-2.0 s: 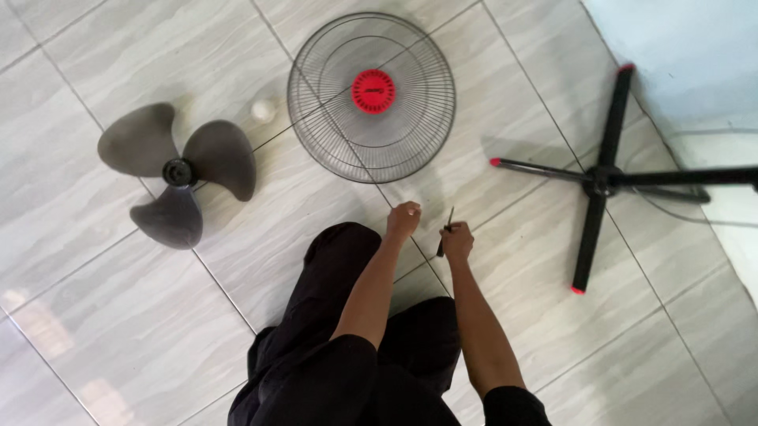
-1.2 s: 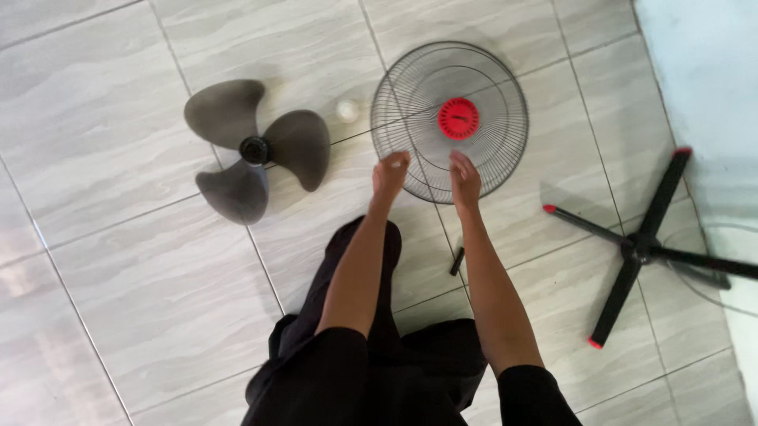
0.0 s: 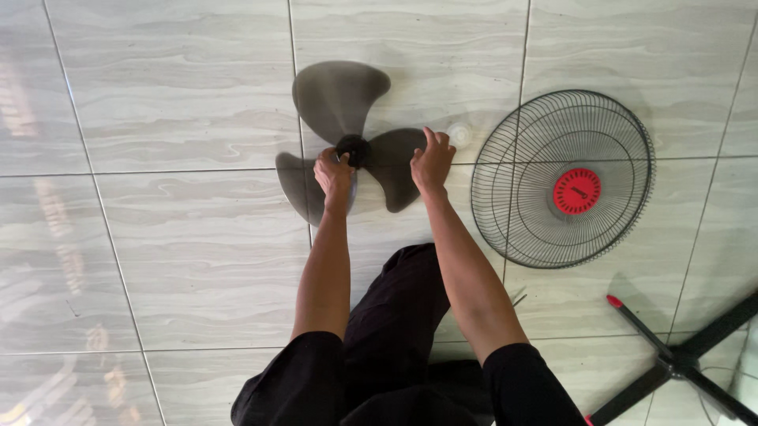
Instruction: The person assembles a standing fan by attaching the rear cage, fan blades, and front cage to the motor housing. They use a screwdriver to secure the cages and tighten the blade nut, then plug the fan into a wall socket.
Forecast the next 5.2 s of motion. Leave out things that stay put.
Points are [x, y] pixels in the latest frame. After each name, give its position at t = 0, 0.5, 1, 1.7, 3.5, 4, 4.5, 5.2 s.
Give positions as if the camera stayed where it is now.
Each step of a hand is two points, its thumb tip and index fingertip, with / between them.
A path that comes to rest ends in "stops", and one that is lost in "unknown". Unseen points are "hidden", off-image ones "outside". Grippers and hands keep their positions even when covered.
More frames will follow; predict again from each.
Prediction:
gray three-blade fan propeller: [353, 150] [436, 148] [650, 253] outside hidden outside outside outside
left hand: [347, 154]/[337, 150] [432, 148]/[421, 142] [676, 268]/[662, 247] outside unknown
right hand: [419, 149]/[426, 127] [513, 167]/[529, 150] [729, 347]/outside outside unknown

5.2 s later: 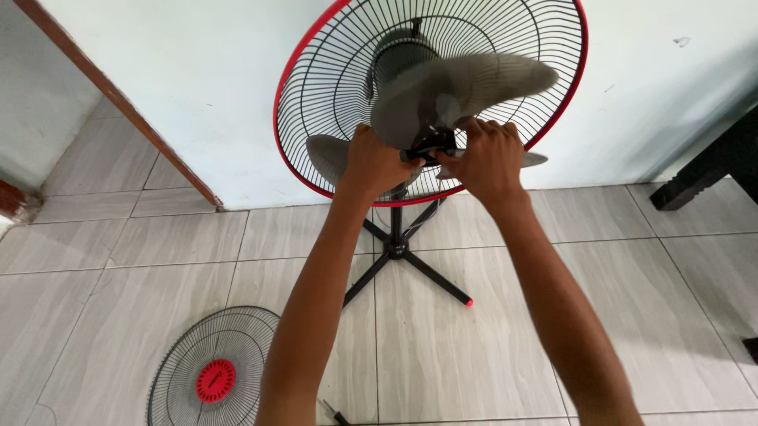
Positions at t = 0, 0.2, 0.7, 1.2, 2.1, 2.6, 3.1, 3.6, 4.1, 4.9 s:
left hand: [424, 162]/[413, 142] [425, 168]/[413, 128] [420, 159]/[416, 134] [425, 156]/[418, 133] [431, 160]/[416, 124] [426, 154]/[415, 128] [426, 149]/[422, 128] [432, 156]/[430, 127] [432, 156]/[430, 123] [432, 150]/[419, 131]

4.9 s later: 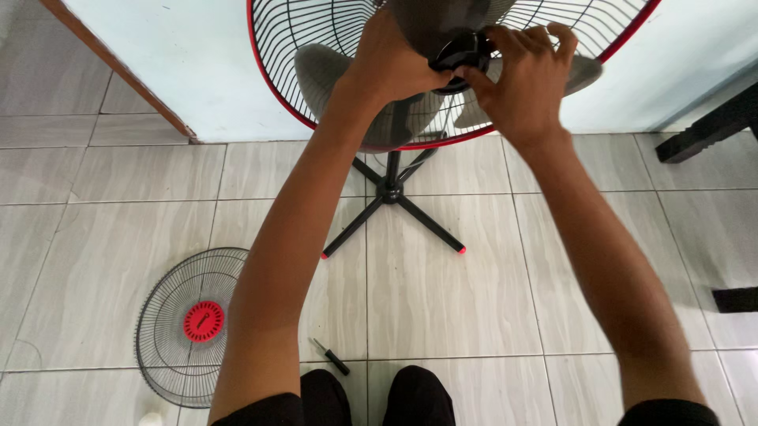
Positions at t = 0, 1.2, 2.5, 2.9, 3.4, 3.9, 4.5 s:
gray three-blade fan propeller: [457, 59] [458, 52] [448, 86] [458, 74] [449, 71] [456, 71] [456, 67]
left hand: [457, 71]/[445, 44] [447, 59]/[436, 38] [442, 100]/[406, 99] [456, 91]/[435, 79] [455, 91]/[433, 78] outside outside
right hand: [463, 71]/[485, 38] [467, 63]/[490, 34] [448, 99]/[474, 73] [458, 90]/[491, 54] [450, 89]/[476, 40] [451, 85]/[481, 43] [436, 83]/[479, 44]

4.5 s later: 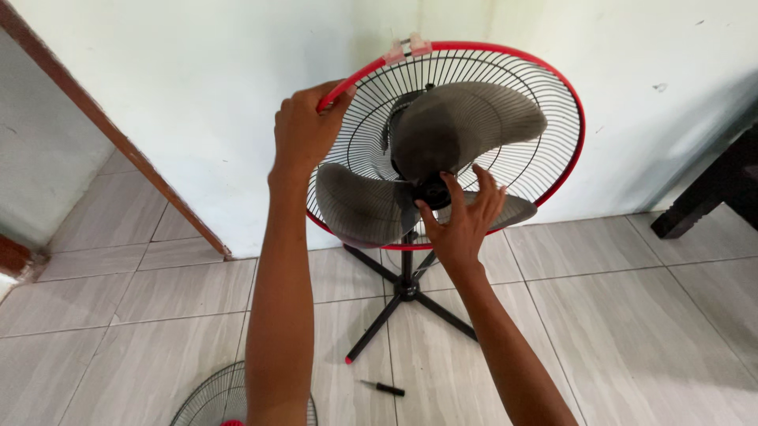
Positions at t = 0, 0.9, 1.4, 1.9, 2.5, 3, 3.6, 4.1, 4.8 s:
gray three-blade fan propeller: [434, 189] [447, 193] [445, 192] [445, 192] [443, 193] [449, 193] [449, 192] [450, 183] [452, 189]
left hand: [353, 88]/[348, 88] [363, 93]/[358, 105] [326, 116]/[320, 100] [322, 109]/[314, 110] [297, 140]/[295, 136] [350, 244]/[349, 232] [400, 234]/[395, 228] [402, 237]/[398, 233] [403, 239]/[395, 237]
right hand: [422, 201]/[446, 174] [438, 195]/[449, 172] [435, 197]/[447, 174] [433, 200]/[445, 177] [430, 202]/[440, 180] [429, 201]/[443, 180] [404, 204]/[441, 175] [410, 193]/[440, 162] [413, 197]/[440, 172]

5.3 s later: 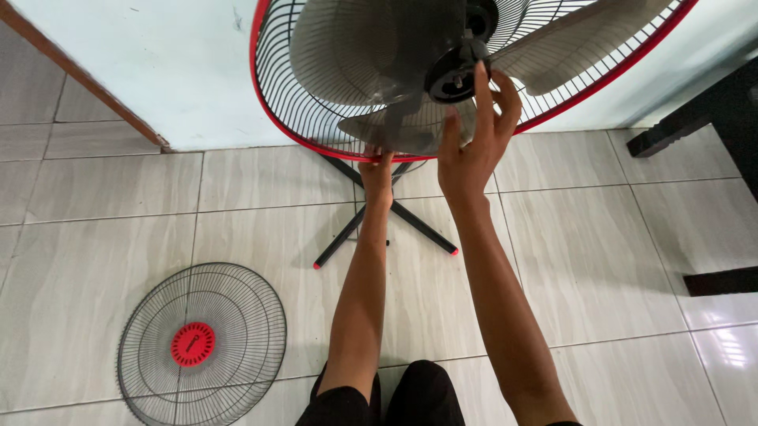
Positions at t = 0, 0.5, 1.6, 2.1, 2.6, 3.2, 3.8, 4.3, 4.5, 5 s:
gray three-blade fan propeller: [457, 75] [448, 88] [448, 88] [448, 88] [448, 88] [448, 88] [448, 88] [448, 88] [448, 88] [456, 82]
white plastic blade nut: hidden outside outside outside outside [355, 298] [433, 244] [461, 150] [464, 128] [474, 104]
left hand: [392, 144]/[388, 142] [360, 203]/[350, 185] outside outside outside [337, 314]/[343, 302] [428, 254]/[434, 240] [448, 158]/[453, 140] [442, 142]/[445, 127] [461, 129]/[451, 115]
right hand: [453, 107]/[479, 71] [416, 195]/[412, 166] outside outside outside [346, 334]/[341, 316] [443, 267]/[447, 249] [470, 180]/[483, 156] [471, 158]/[490, 136] [472, 132]/[505, 115]

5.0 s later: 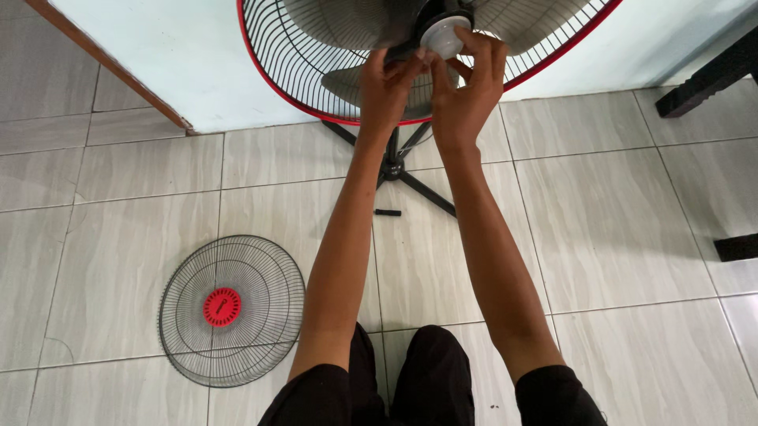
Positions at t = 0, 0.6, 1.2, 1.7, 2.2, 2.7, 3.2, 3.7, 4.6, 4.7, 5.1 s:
right hand: [429, 52]/[454, 28] [432, 50]/[458, 34] [442, 44]/[467, 36] [435, 60]/[461, 40] [433, 58]/[467, 43] [442, 50]/[469, 45] [449, 43]/[470, 46] [439, 50]/[469, 45] [444, 43]/[481, 39] [450, 42]/[475, 44] [451, 46]/[479, 44]

